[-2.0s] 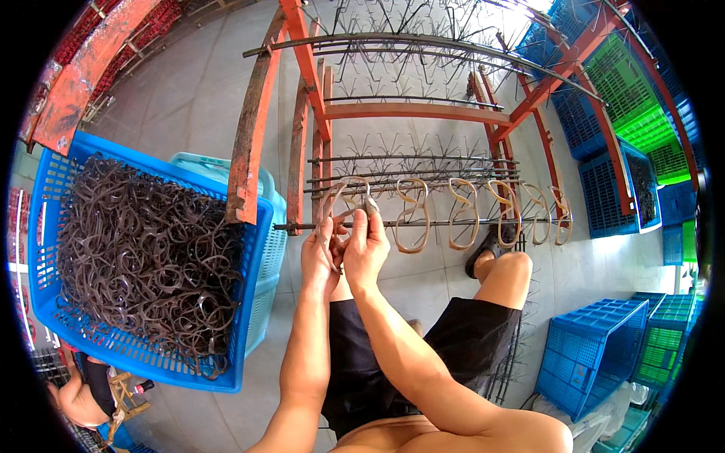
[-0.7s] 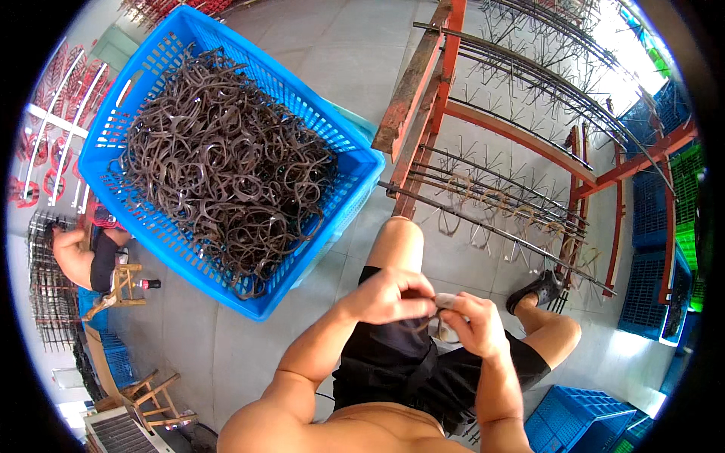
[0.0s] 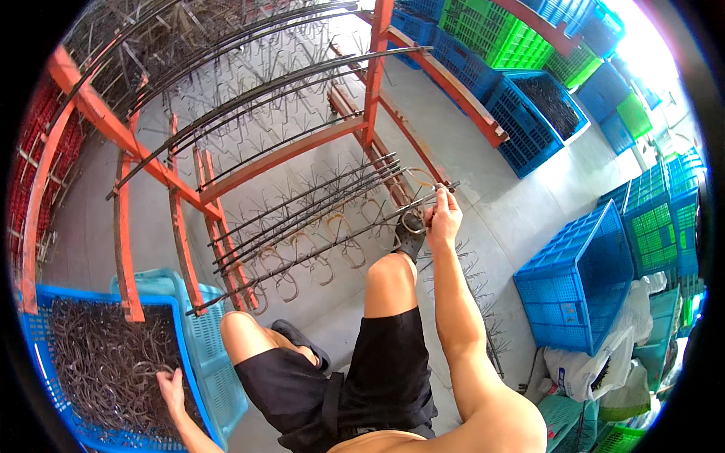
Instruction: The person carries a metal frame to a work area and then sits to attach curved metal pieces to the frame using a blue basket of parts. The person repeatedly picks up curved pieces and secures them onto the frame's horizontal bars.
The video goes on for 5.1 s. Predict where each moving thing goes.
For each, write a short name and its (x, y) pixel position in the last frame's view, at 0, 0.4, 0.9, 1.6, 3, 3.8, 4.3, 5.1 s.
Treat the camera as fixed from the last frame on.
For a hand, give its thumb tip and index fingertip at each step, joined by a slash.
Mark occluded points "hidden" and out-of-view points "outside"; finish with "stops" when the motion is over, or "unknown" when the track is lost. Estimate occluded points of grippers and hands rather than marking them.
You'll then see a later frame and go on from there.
brown eyeglass frame: hidden (160, 378) (244, 345) (286, 345) (339, 277) (390, 202) (379, 209) (368, 210)
brown eyeglass frame: hidden hidden (262, 378) (303, 361) (331, 332) (323, 323) (309, 326) (312, 309)
left hand: (174, 370)/(170, 378) (151, 375)/(157, 371) (224, 364)/(227, 349) (262, 354)/(278, 349) (312, 320)/(322, 303) (300, 298)/(319, 302) (295, 317)/(304, 317) (308, 320)/(307, 307)
right hand: (442, 190)/(436, 189) (436, 189)/(429, 191) (436, 191)/(431, 192) (415, 197)/(411, 194) (430, 202)/(432, 196) (398, 209)/(393, 207) (397, 209)/(392, 212) (379, 213)/(375, 209)

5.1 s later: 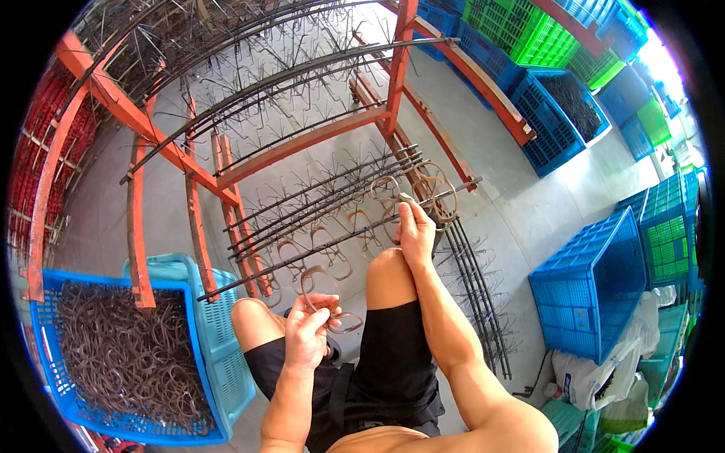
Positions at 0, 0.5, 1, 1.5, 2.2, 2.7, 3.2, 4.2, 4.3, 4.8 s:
brown eyeglass frame: (328, 300) (329, 302) (329, 306) (364, 220) (359, 218) (359, 215) (349, 217) (354, 212) (350, 218) (357, 215)
bunch of brown eyeglass frames: hidden hidden hidden hidden (175, 322) (163, 329) (177, 335) (176, 346) (177, 343) (177, 338)
left hand: (324, 311)/(324, 297) (318, 307)/(322, 301) (332, 306)/(331, 292) (184, 327)/(165, 318) (179, 336)/(162, 324) (166, 341)/(151, 333) (189, 349)/(177, 342) (179, 354)/(172, 350) (178, 352)/(170, 347) (177, 349)/(169, 344)
right hand: (401, 205)/(397, 200) (403, 203)/(402, 197) (334, 301)/(329, 269) (382, 235)/(375, 238) (384, 218)/(378, 221) (381, 220)/(374, 224) (364, 220)/(358, 216) (378, 211)/(372, 214) (373, 213)/(366, 213) (377, 216)/(369, 216)

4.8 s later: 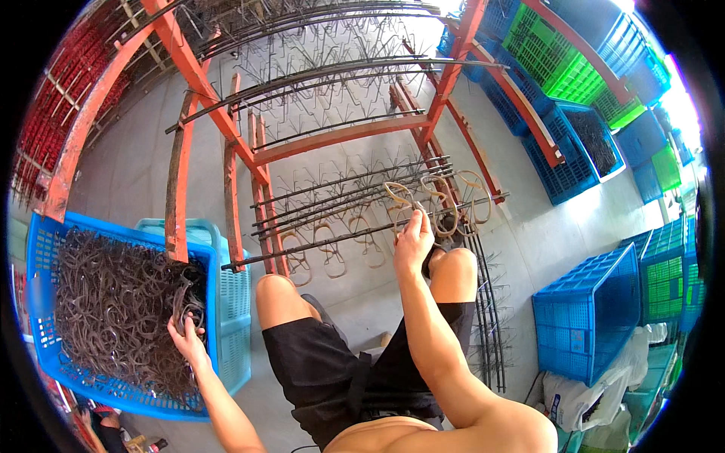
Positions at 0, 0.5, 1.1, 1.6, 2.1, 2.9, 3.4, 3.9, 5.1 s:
brown eyeglass frame: hidden hidden hidden hidden hidden (241, 323) (362, 222) (361, 217) (354, 226)
bunch of brown eyeglass frames: (187, 306) (186, 304) (186, 306) (171, 328) (171, 332) (232, 337) (236, 318) (262, 313) (245, 305)
left hand: (186, 318)/(176, 311) (187, 318)/(177, 311) (187, 318)/(178, 311) (162, 337)/(155, 334) (168, 348)/(160, 343) (227, 347)/(220, 347) (226, 329)/(222, 322) (248, 322)/(249, 315) (255, 320)/(251, 318)
right hand: (418, 212)/(409, 211) (409, 212)/(403, 206) (410, 210)/(404, 207) (312, 267)/(315, 257) (204, 292)/(202, 307) (250, 310)/(242, 309) (379, 233)/(373, 230) (377, 218)/(368, 225) (302, 297)/(304, 286)

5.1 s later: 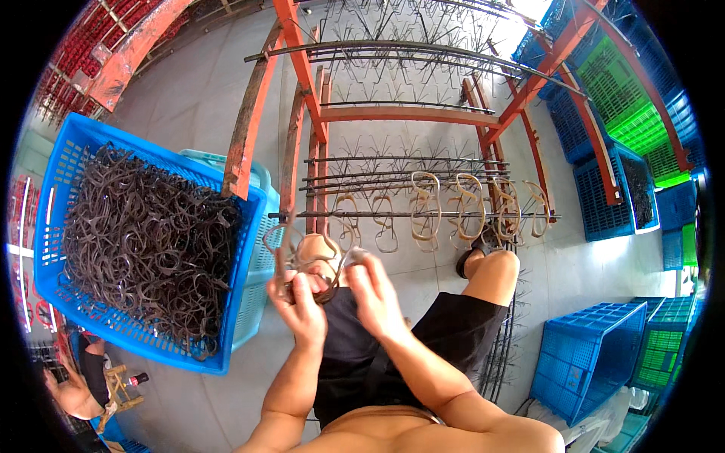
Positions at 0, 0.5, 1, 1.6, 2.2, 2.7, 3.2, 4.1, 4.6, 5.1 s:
brown eyeglass frame: (328, 263) (396, 198) (382, 200) (382, 200) (381, 201) (373, 199) (375, 200) stops
brown eyeglass frame: hidden hidden hidden hidden hidden hidden hidden (319, 249) (306, 238) (297, 246)
bunch of brown eyeglass frames: (294, 260) (287, 267) (273, 267) (275, 268) (279, 266) (284, 264) (284, 268) (301, 262) (287, 267) (262, 258)
left hand: (301, 279)/(297, 276) (284, 274)/(278, 258) (261, 275)/(270, 262) (263, 275)/(273, 265) (266, 273)/(275, 262) (270, 272)/(278, 261) (272, 277)/(276, 260) (295, 277)/(282, 263) (294, 292)/(270, 276) (254, 269)/(244, 257)
right hand: (359, 265)/(362, 254) (404, 210)/(400, 206) (392, 209)/(384, 211) (395, 210)/(389, 209) (395, 208)/(392, 201) (379, 204)/(376, 198) (384, 204)/(381, 199) (321, 267)/(322, 243) (315, 262)/(341, 227) (318, 253)/(312, 234)

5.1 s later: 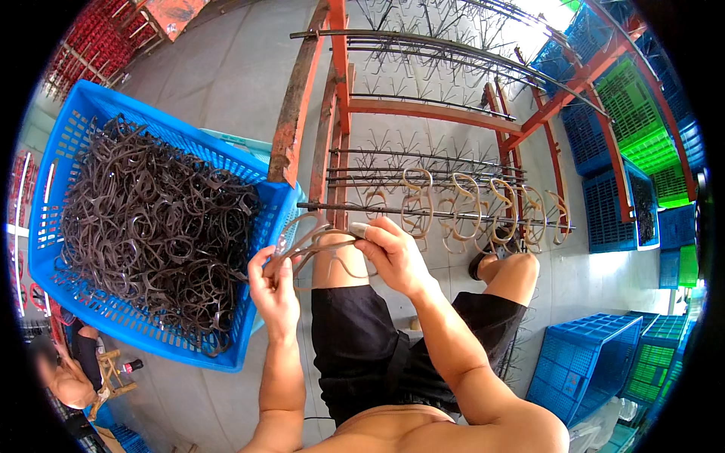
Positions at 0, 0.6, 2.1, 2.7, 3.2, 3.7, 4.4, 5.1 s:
black metal rod with wire hooks: (439, 214) (439, 214) (439, 214) (439, 214) (439, 214) (439, 214) (428, 210) (446, 171)
brown eyeglass frame: (334, 240) (386, 198) (358, 196) (370, 198) hidden hidden hidden hidden
bunch of brown eyeglass frames: (292, 251) (321, 263) (320, 300) (307, 294) (348, 271) (457, 303) (328, 255) (311, 236)
left hand: (283, 262)/(272, 249) (323, 285)/(305, 268) (300, 304)/(302, 297) (282, 299)/(293, 291) (326, 294)/(334, 281) (451, 307)/(455, 301) (333, 266)/(330, 258) (323, 251)/(315, 243)
right hand: (359, 249)/(353, 229) (394, 209)/(387, 214) (361, 203)/(367, 192) (374, 200)/(374, 192) (378, 261)/(374, 265) (477, 305)/(510, 263) (562, 221)/(565, 219) (546, 219)/(555, 226)

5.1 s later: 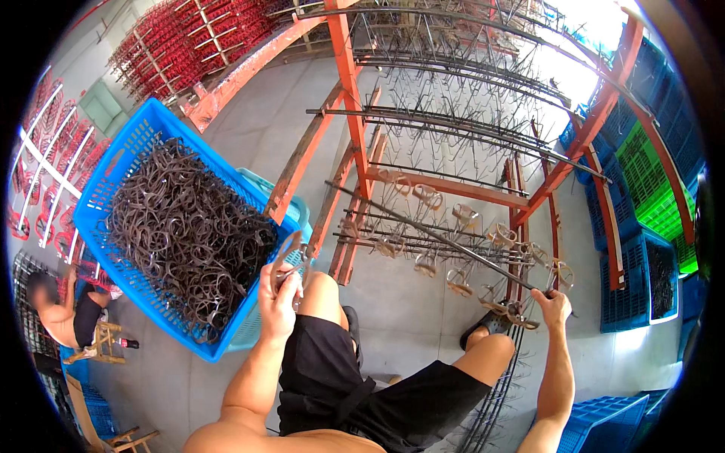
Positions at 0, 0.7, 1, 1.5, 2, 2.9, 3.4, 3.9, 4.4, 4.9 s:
black metal rod with wire hooks: (447, 241) (448, 205) (454, 206) (453, 195) stops
black metal rod with wire hooks: (470, 125) (470, 125) (470, 125) (483, 137) (450, 285) (435, 284) stops
bunch of brown eyeglass frames: (288, 263) (360, 280) (356, 230) (362, 143) (357, 276) (366, 285) (383, 322) (419, 303) (422, 351) (419, 355)
brown eyeglass frame: hidden hidden hidden hidden hidden hidden (401, 350) (552, 306) (536, 291) (535, 289)
left hand: (294, 276)/(290, 268) (347, 273)/(352, 259) (338, 191)/(354, 202) (339, 120)/(354, 118) (324, 223)/(348, 230) (341, 271)/(357, 277) (369, 332)/(382, 321) (409, 324)/(419, 324) (405, 349)/(416, 350) (403, 355)/(414, 356)
right hand: (535, 292)/(546, 299) (529, 225)/(542, 219) (524, 222)/(535, 215) (590, 162)/(579, 162) (576, 306)/(573, 303) (549, 294)/(544, 294) (417, 353)/(428, 332) (549, 319)/(545, 317) (549, 292)/(545, 289) (546, 293)/(542, 289)

